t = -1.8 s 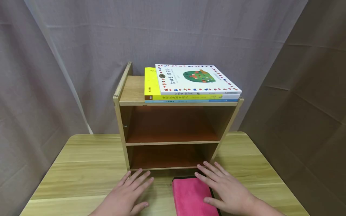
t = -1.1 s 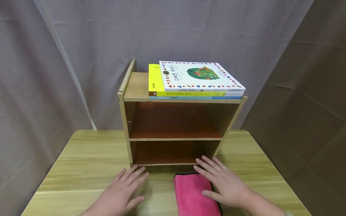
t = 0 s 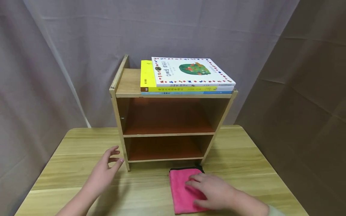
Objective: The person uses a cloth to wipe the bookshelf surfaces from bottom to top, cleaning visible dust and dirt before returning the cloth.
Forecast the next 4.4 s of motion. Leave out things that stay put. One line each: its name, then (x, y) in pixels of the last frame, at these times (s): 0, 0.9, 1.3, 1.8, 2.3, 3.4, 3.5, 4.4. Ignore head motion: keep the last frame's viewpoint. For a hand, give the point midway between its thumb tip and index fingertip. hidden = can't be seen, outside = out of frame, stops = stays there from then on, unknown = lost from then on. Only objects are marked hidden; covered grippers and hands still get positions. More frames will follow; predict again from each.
pink cleaning cloth with black trim: (187, 189) (187, 189) (187, 189) (187, 189) (186, 185) (186, 186) (185, 186) (184, 182)
left hand: (128, 150) (130, 126) (131, 122) stops
right hand: (195, 192) (194, 201) (193, 202) (190, 203) (194, 192) (191, 189) (192, 188) (192, 185)

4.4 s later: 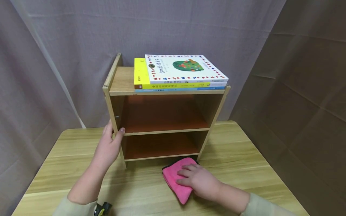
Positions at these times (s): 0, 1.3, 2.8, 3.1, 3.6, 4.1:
pink cleaning cloth with black trim: (180, 178) (185, 171) (179, 169) (176, 168) (172, 168) (168, 167)
right hand: (189, 180) (195, 175) (186, 170) (183, 169) (179, 169) (175, 167)

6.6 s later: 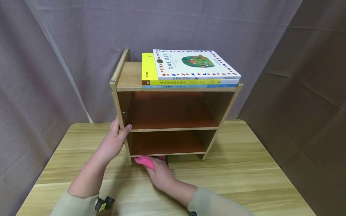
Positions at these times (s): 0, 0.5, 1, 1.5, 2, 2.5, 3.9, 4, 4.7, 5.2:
pink cleaning cloth with black trim: (147, 161) (144, 162) (142, 162) (139, 165) (137, 167) (139, 169) (151, 171) (152, 172) (167, 175) (181, 177)
right hand: (145, 160) (142, 159) (141, 160) (141, 163) (141, 170) (148, 171) (163, 173) (164, 173) (180, 178) (193, 181)

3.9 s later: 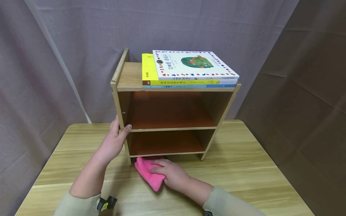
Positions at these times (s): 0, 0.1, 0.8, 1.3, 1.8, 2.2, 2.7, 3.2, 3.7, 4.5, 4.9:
pink cleaning cloth with black trim: (150, 171) (151, 172) (167, 175) (180, 176) (194, 180) (203, 180) (219, 173) (230, 161) (229, 163) (216, 165) (211, 166)
right hand: (163, 172) (164, 173) (180, 177) (192, 180) (205, 183) (216, 183) (233, 177) (240, 161) (236, 154) (222, 155) (216, 159)

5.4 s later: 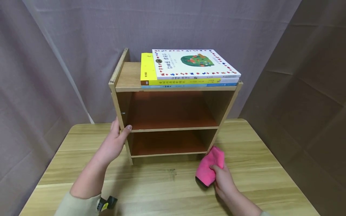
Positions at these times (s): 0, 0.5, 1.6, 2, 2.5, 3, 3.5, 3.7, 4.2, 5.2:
pink cleaning cloth with black trim: (210, 166) (209, 166) (208, 164) (208, 163) (206, 157) (196, 157) (194, 157) stops
right hand: (217, 160) (217, 157) (218, 155) (216, 156) (206, 158) (197, 164) (195, 164) (191, 165) (193, 166) (194, 164)

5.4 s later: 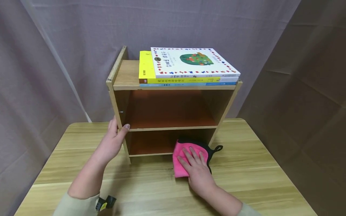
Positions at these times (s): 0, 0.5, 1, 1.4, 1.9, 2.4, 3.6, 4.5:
pink cleaning cloth with black trim: (189, 157) (186, 158) (183, 158) (180, 158) (176, 158) (173, 159) (165, 159) (159, 159)
right hand: (191, 163) (187, 164) (183, 164) (179, 164) (175, 164) (169, 165) (162, 166) (156, 166)

